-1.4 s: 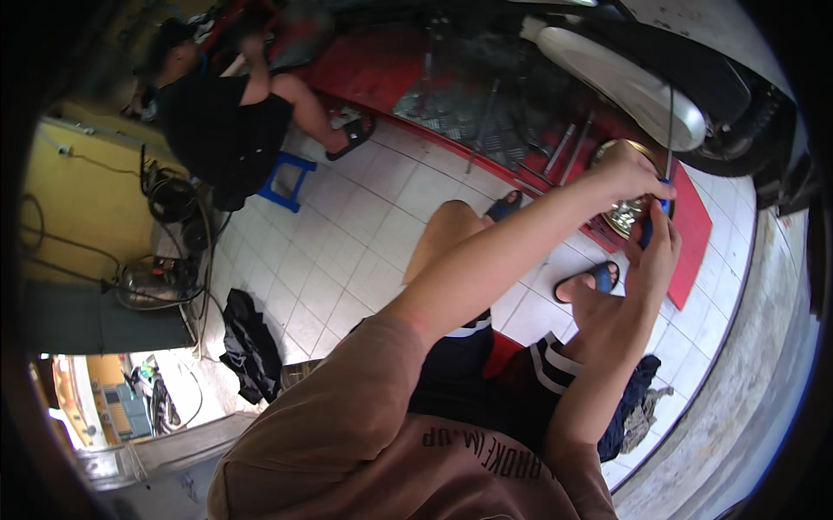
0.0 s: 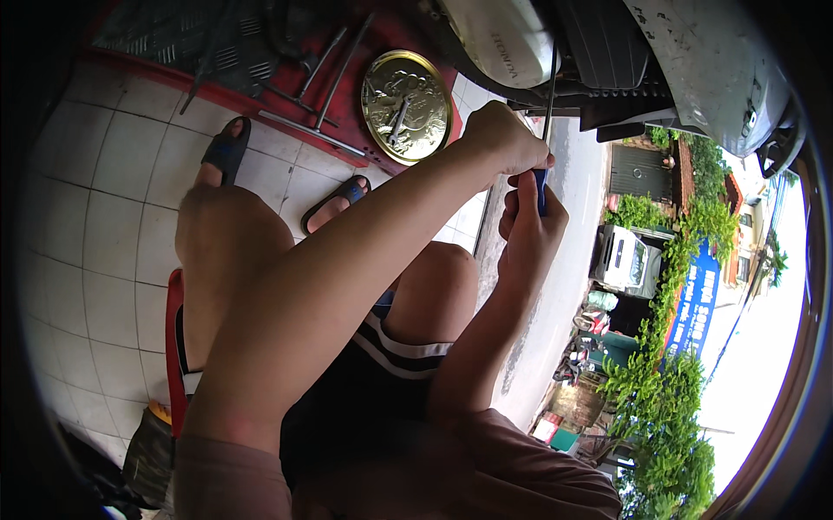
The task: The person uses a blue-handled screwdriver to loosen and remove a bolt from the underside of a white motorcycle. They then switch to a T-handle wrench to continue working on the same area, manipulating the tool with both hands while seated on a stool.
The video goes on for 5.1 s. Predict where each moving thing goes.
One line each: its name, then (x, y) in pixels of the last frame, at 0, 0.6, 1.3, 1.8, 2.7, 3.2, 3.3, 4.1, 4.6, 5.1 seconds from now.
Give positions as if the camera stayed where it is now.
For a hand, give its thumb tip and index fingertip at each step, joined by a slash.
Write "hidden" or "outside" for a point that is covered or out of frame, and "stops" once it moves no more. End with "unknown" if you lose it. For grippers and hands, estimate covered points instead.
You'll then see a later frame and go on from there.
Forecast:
blue-handled screwdriver: (547, 130) (530, 127) (474, 157) (483, 165) (479, 164) (474, 165) (452, 151) (462, 146) (452, 129) (480, 126)
small dark screw: hidden hidden hidden hidden (357, 66) (382, 67) (404, 61) (413, 39) outside outside
left hand: (541, 160)/(527, 159) (534, 152)/(518, 155) (391, 73)/(381, 69) (351, 110)/(350, 98) (356, 69)/(362, 56) (382, 60)/(378, 62) (396, 53)/(396, 56) (418, 28)/(417, 28) outside outside
right hand: (544, 175)/(520, 181) (518, 166)/(495, 171) (485, 203)/(477, 200) (485, 191)/(474, 200) (487, 185)/(470, 199) (487, 186)/(473, 203) (489, 187)/(476, 204) (485, 188)/(476, 189) (480, 185)/(479, 175) (500, 186)/(505, 175)

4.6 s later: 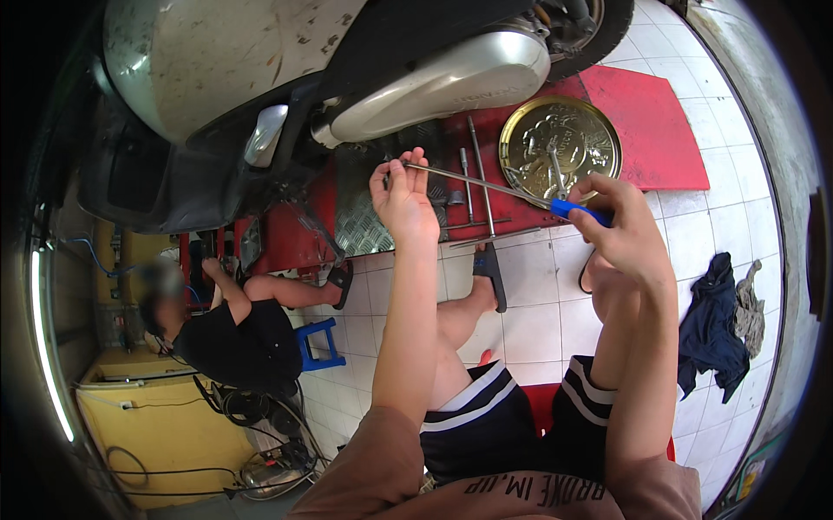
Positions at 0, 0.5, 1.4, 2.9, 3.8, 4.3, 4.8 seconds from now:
blue-handled screwdriver: (514, 192) (503, 186) (524, 153) (490, 151) (469, 148) (490, 145) (494, 118)
small dark screw: (401, 161) (382, 142) (389, 23) hidden hidden hidden hidden
left hand: (392, 162)/(394, 161) (390, 149)/(375, 141) (403, 23)/(381, 28) (442, 22)/(383, 5) (454, 30)/outside (453, 4)/outside outside
right hand: (574, 218)/(576, 204) (565, 218)/(567, 199) (574, 240)/(586, 216) (518, 217)/(534, 197) (488, 215)/(504, 193) (512, 244)/(523, 197) (506, 253)/(507, 192)

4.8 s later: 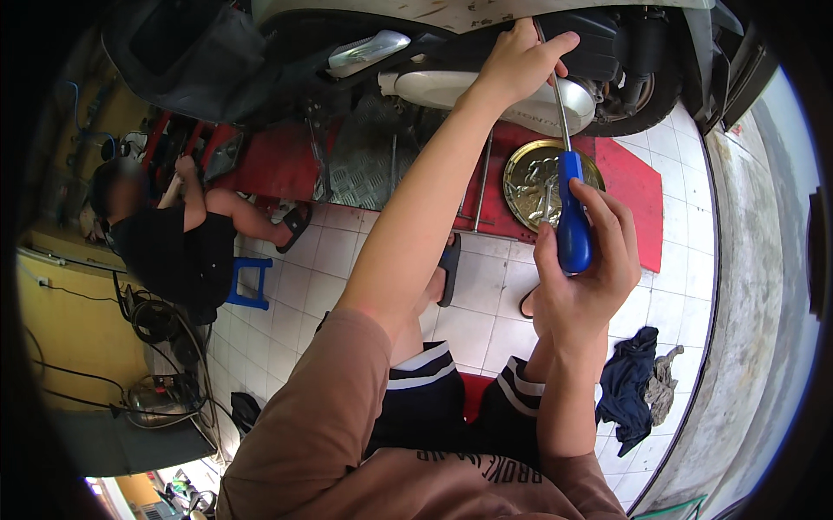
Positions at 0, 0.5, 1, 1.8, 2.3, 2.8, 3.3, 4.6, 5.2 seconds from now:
blue-handled screwdriver: (566, 140) (567, 145) (550, 142) (533, 133) (527, 133) (529, 130) (526, 117) (528, 117) (538, 117)
left hand: (574, 35)/(543, 23) (574, 35)/(542, 32) (559, 29)/(541, 29) (554, 27)/(534, 31) (549, 24)/(532, 28) (536, 39)/(540, 39) (509, 117)/(542, 129) (508, 147)/(566, 138) (514, 146)/(563, 136)
right hand: (550, 226)/(577, 185) (555, 225)/(577, 185) (547, 221)/(570, 182) (523, 206)/(549, 168) (516, 202)/(545, 163) (507, 199)/(546, 157) (513, 228)/(556, 171) (496, 253)/(543, 202) (513, 243)/(543, 196)

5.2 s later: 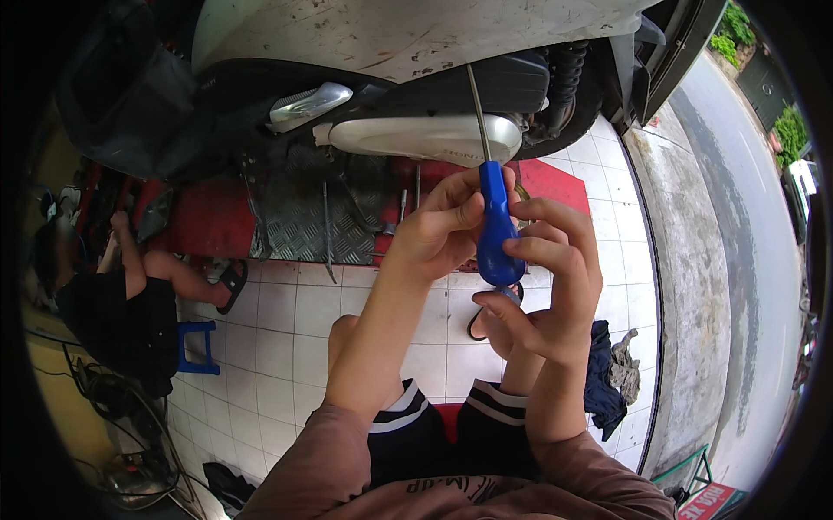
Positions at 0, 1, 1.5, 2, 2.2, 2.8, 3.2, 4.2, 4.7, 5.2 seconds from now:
blue-handled screwdriver: (489, 166) (485, 167) (486, 168) (488, 168) (488, 166) (485, 165) (507, 160) (519, 159) (501, 160) (506, 155)
left hand: (469, 195)/(509, 178) (477, 191)/(509, 177) (470, 195)/(514, 171) (469, 190)/(513, 166) (473, 185)/(505, 176) (471, 183)/(513, 175) (501, 183)/(536, 169) (518, 164)/(550, 160) (497, 170)/(532, 160) (495, 160)/(531, 157)
right hand: (479, 282)/(505, 240) (471, 271)/(504, 236) (461, 276)/(504, 246) (471, 274)/(516, 251) (488, 272)/(482, 247) (458, 277)/(518, 251) (498, 260)/(548, 246) (558, 206)/(527, 209) (522, 204)/(496, 212) (532, 185)/(513, 202)

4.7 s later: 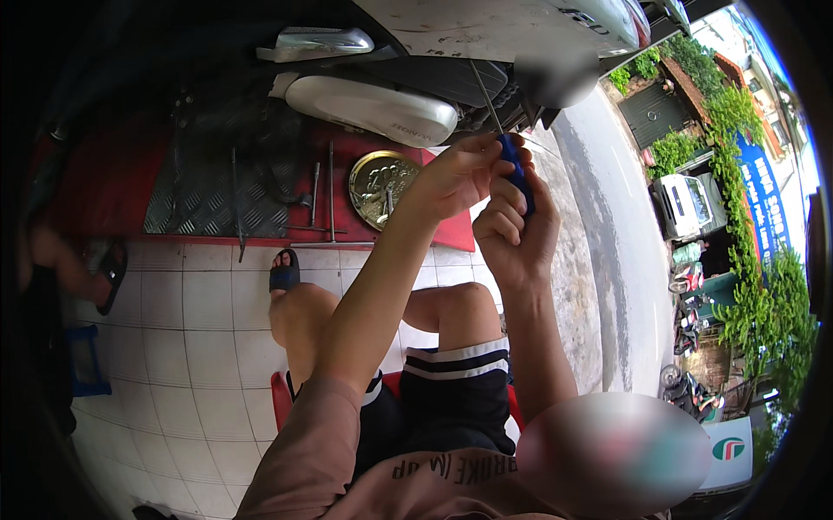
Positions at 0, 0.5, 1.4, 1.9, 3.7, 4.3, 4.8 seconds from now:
left hand: (495, 142)/(517, 140) (489, 135)/(511, 138) (476, 134)/(497, 140) (480, 137)/(500, 137) (485, 139)/(508, 142) (494, 131)/(521, 139) (491, 128)/(511, 138)
right hand: (521, 167)/(502, 171) (524, 156)/(514, 165) (503, 157)/(482, 168) (485, 160)/(486, 174) (494, 174)/(487, 177) (506, 159)/(494, 166) (502, 157)/(500, 159)

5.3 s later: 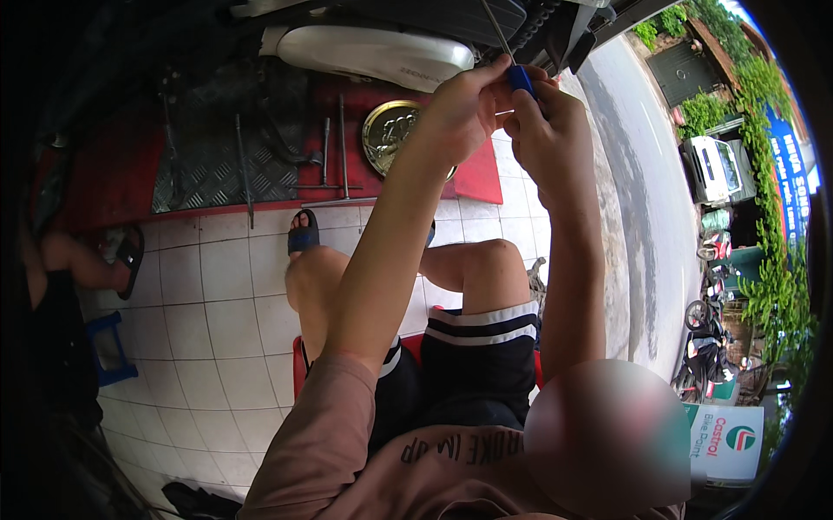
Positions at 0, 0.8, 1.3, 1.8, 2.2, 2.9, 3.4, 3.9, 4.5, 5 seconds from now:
blue-handled screwdriver: (514, 65) (522, 68) (517, 68) (507, 57) (528, 67) (422, 196) (438, 137) (448, 144) (426, 153) (431, 158)
left hand: (502, 55)/(538, 72) (517, 59)/(535, 71) (519, 61)/(535, 74) (496, 49)/(522, 63) (440, 122)/(452, 129) (302, 166)/(289, 168) (250, 190)/(243, 204) (253, 198)/(255, 210) (226, 194)/(226, 204) (248, 198)/(236, 209)
right hand: (519, 95)/(512, 108) (526, 91)/(518, 101) (531, 99)/(516, 109) (512, 99)/(517, 102) (544, 94)/(516, 86) (452, 233)/(450, 230) (440, 142)/(439, 159) (448, 156)/(452, 163) (438, 170)/(443, 164) (442, 168)/(447, 171)

